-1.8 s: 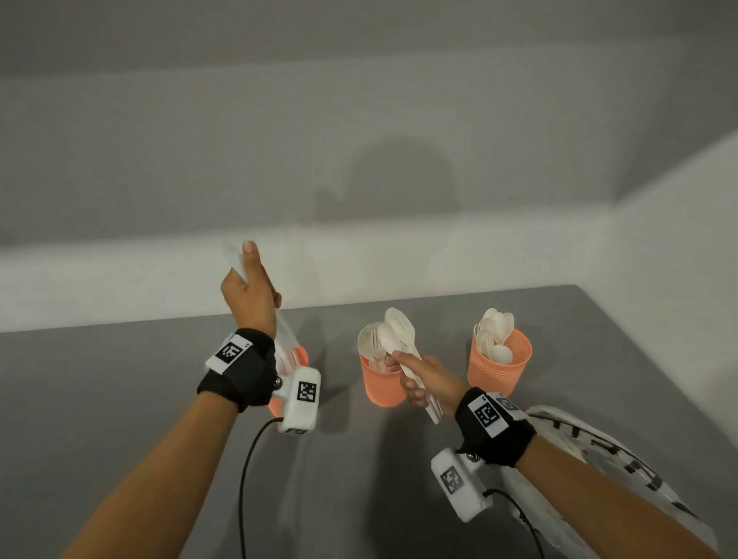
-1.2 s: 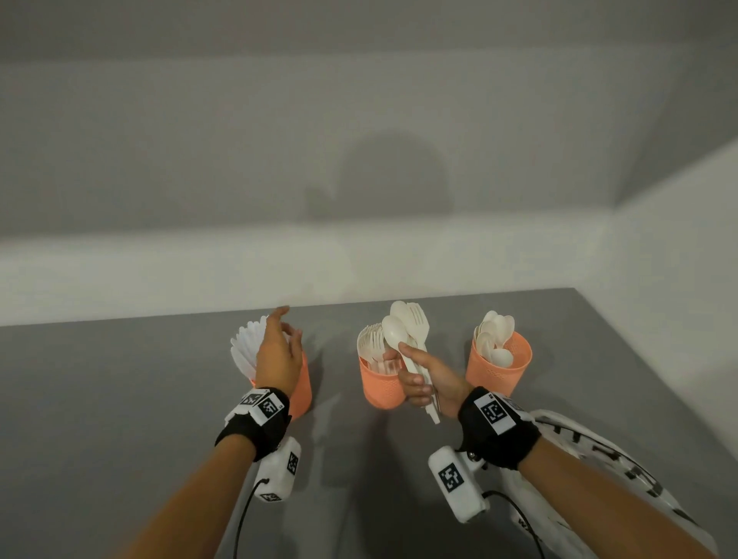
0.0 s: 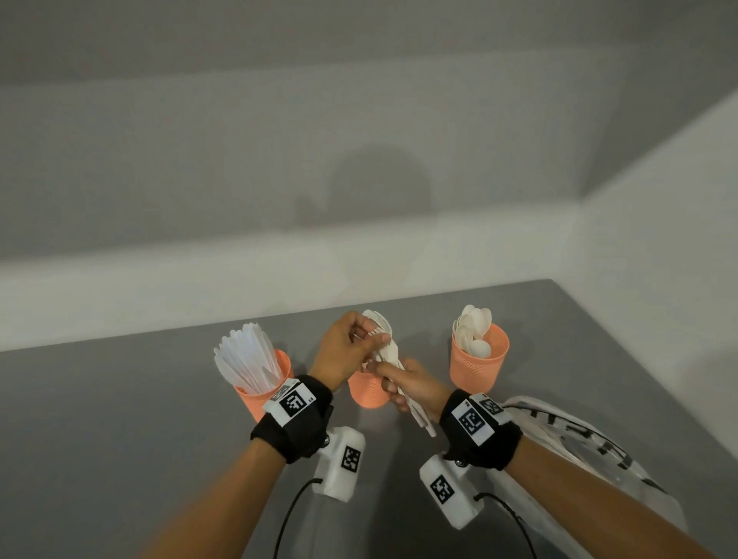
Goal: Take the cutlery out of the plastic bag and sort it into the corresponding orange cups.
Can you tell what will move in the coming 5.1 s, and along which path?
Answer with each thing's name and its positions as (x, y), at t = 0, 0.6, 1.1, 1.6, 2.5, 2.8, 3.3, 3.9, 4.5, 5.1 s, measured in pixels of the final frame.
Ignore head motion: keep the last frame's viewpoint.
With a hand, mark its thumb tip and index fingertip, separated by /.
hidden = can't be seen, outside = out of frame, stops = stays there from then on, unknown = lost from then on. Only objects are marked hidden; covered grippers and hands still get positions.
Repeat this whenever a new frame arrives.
bunch of white plastic cutlery: (398, 369) (399, 351) (392, 367) (411, 352) (446, 334) (520, 268) (506, 309) (492, 310) hidden hidden
few white plastic forks: hidden (366, 337) (358, 379) (353, 357) (340, 352) (326, 318) (352, 316) (385, 328) hidden hidden
left hand: (386, 336)/(373, 332) (363, 321)/(375, 327) (399, 334)/(395, 347) (369, 306)/(377, 326) (342, 325)/(347, 332) (335, 319)/(340, 307) (361, 319)/(368, 311) (388, 329)/(388, 314) (386, 332)/(369, 320) (393, 338)/(372, 313)
right hand: (366, 362)/(376, 372) (381, 340)/(382, 362) (366, 370)/(390, 386) (403, 328)/(394, 359) (428, 320)/(422, 329) (496, 265)/(502, 290) (488, 299)/(483, 314) (489, 315)/(490, 291) (498, 312)/(501, 281) (450, 312)/(477, 313)

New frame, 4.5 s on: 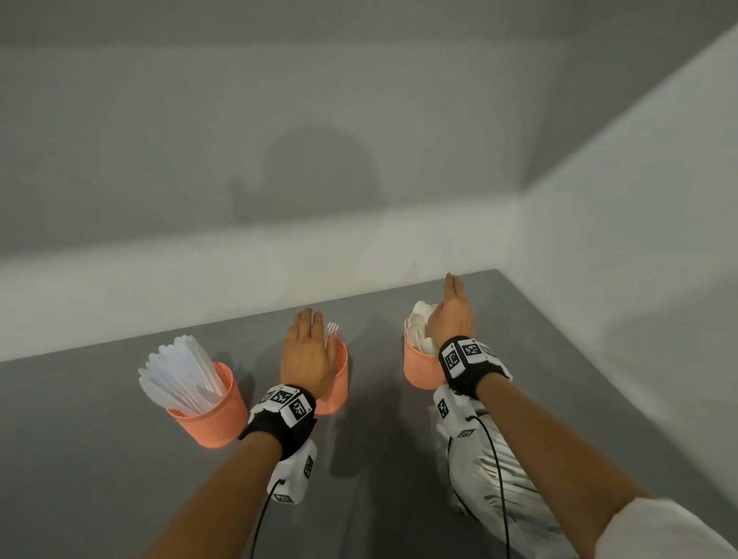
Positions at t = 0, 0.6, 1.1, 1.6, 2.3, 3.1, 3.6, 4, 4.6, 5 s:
clear plastic bag with black print: (507, 477) (507, 477) (507, 477) (507, 477) (539, 490) (534, 492) (530, 480) (535, 482) (525, 474) (524, 478)
left hand: (336, 334)/(320, 322) (343, 340)/(322, 314) (348, 340)/(325, 313) (435, 370)/(437, 363) (458, 428)/(473, 393) (455, 423)/(466, 390) (452, 422)/(461, 387) (460, 425)/(476, 394) (450, 422)/(459, 406) (450, 422)/(462, 404)
right hand: (448, 306)/(450, 275) (401, 308)/(428, 308) (399, 319)/(428, 298) (468, 354)/(482, 374) (485, 443)/(494, 409) (482, 451)/(491, 402) (492, 449)/(496, 406) (482, 443)/(502, 404) (498, 457)/(495, 412) (505, 460)/(497, 440)

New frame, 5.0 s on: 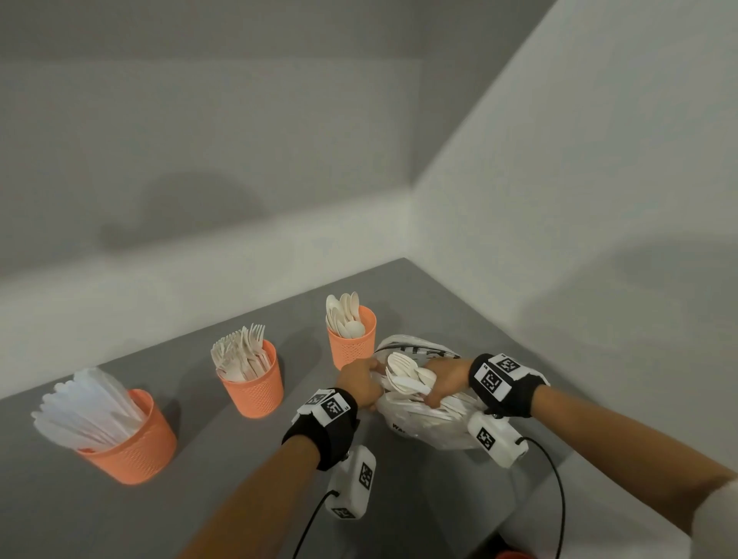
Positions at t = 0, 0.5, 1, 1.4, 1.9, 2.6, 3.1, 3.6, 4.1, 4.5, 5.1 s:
bunch of white plastic cutlery: (420, 383) (414, 314) (291, 297) (274, 314) (239, 346) (253, 341) (249, 346) (235, 351) (239, 349) (241, 351) (300, 324)
white plastic knife: hidden hidden hidden hidden hidden (235, 334) (128, 330) (92, 394) hidden hidden hidden
white plastic fork: hidden hidden hidden hidden hidden hidden hidden (208, 342) (211, 340) (210, 344) (208, 322)
left hand: (377, 387)/(385, 370) (353, 340)/(365, 340) (271, 341)/(291, 339) (246, 318)/(270, 333) (255, 315)/(255, 327) (219, 307)/(216, 299) (50, 294)/(56, 280) (71, 378)/(61, 364) (100, 351)/(105, 337) (211, 333)/(221, 335) (195, 304)/(184, 286)
right hand: (426, 407)/(418, 392) (392, 315)/(399, 310) (275, 301)/(274, 290) (257, 324)/(256, 326) (224, 373)/(226, 382) (237, 327)/(233, 351) (230, 340)/(227, 355) (209, 358)/(195, 354) (219, 349)/(205, 357) (216, 348)/(217, 371) (280, 337)/(269, 334)

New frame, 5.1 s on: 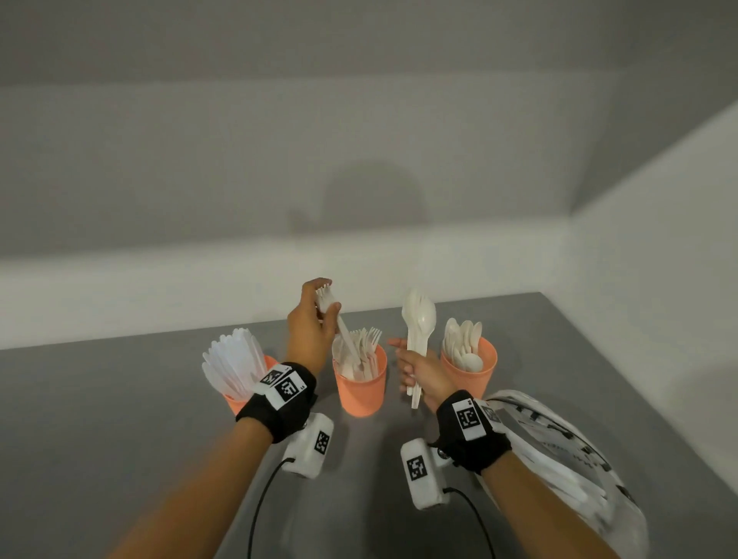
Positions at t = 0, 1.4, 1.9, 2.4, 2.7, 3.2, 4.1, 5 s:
bunch of white plastic cutlery: (417, 343) (407, 357) (419, 349) (414, 353) (407, 354) (413, 344) (402, 344) (490, 324)
few white plastic forks: hidden (378, 318) (371, 331) (371, 326) (376, 323) (376, 323) (379, 311) (361, 323)
left hand: (332, 301)/(328, 283) (383, 307)/(381, 300) (347, 298)/(344, 296) (393, 308)/(391, 327) (389, 312)/(394, 324) (365, 309)/(375, 308) (410, 308)/(396, 301) (367, 296)/(365, 323)
right hand: (396, 351)/(387, 345) (402, 331)/(377, 352) (417, 332)/(398, 344) (411, 329)/(383, 343) (397, 328)/(375, 347) (398, 328)/(376, 345) (379, 342)/(384, 353) (498, 289)/(472, 320)

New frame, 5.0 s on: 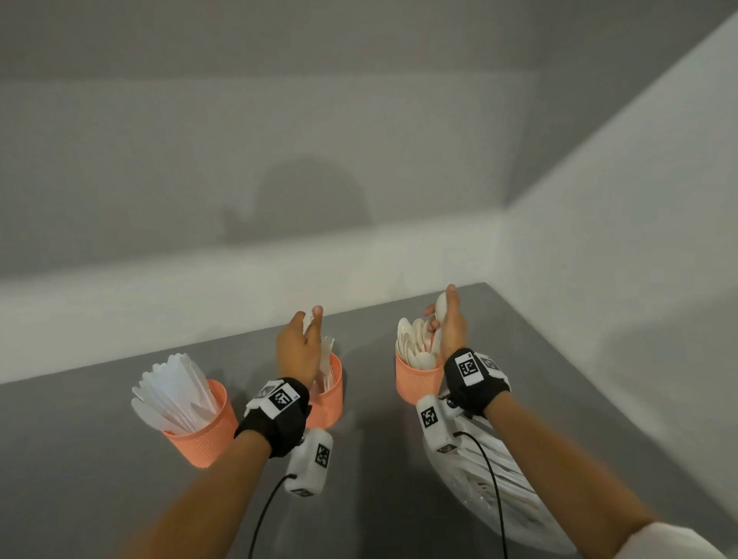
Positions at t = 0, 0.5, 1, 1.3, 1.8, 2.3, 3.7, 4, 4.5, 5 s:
bunch of white plastic cutlery: hidden hidden hidden hidden hidden hidden (480, 441) (482, 410) (411, 330) (334, 328)
clear plastic bag with black print: (502, 473) (502, 473) (502, 473) (502, 473) (502, 473) (528, 485) (519, 478) (526, 490) (503, 481) (503, 481)
left hand: (315, 304)/(316, 332) (331, 343)/(329, 331) (353, 355)/(330, 324) (363, 366)/(338, 324) (407, 359)/(412, 354) (441, 447)/(454, 416) (434, 425)/(451, 415) (439, 426)/(447, 411) (362, 365)/(393, 382) (339, 348)/(338, 350)
right hand: (444, 285)/(422, 317) (431, 318)/(416, 306) (395, 333)/(424, 308) (389, 333)/(417, 307) (430, 367)/(434, 387) (485, 491)/(472, 423) (489, 476)/(472, 445) (466, 435)/(462, 417) (388, 302)/(402, 320) (322, 349)/(314, 359)

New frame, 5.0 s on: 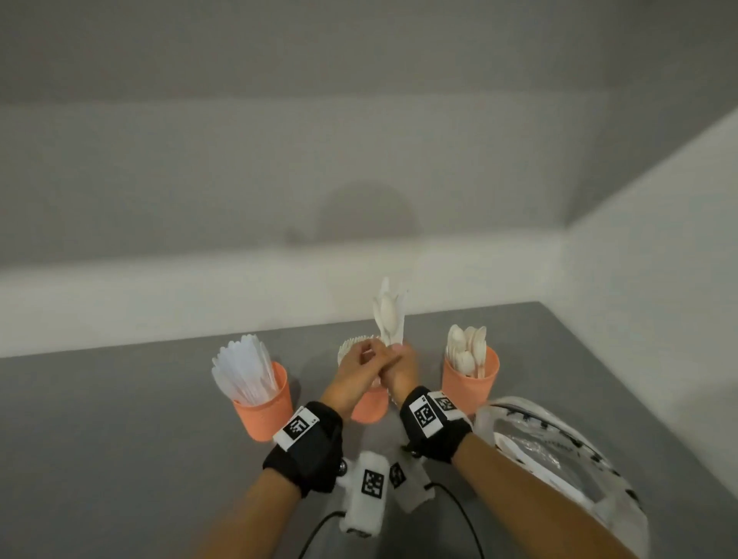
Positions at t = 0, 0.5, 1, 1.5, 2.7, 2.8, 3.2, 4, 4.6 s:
bunch of white plastic cutlery: (390, 326) (363, 356) (356, 353) (361, 346) (375, 339) (373, 343) (371, 344) (357, 356) (357, 357)
few white plastic knives: hidden hidden hidden hidden (325, 315) (335, 321) (333, 328) (225, 321) (258, 358)
left hand: (394, 344)/(392, 347) (379, 330)/(382, 338) (367, 324)/(359, 321) (354, 306)/(348, 300) (346, 305)/(348, 312) (365, 311)/(353, 317) (342, 322)/(343, 323) (230, 284)/(241, 314) (245, 339)/(255, 331)
right hand: (377, 345)/(370, 353) (339, 385)/(340, 390) (337, 374)/(344, 377) (346, 343)/(351, 364) (371, 349)/(371, 344) (368, 353)/(370, 343) (346, 356)/(349, 344) (356, 341)/(343, 359) (356, 344)/(341, 354)

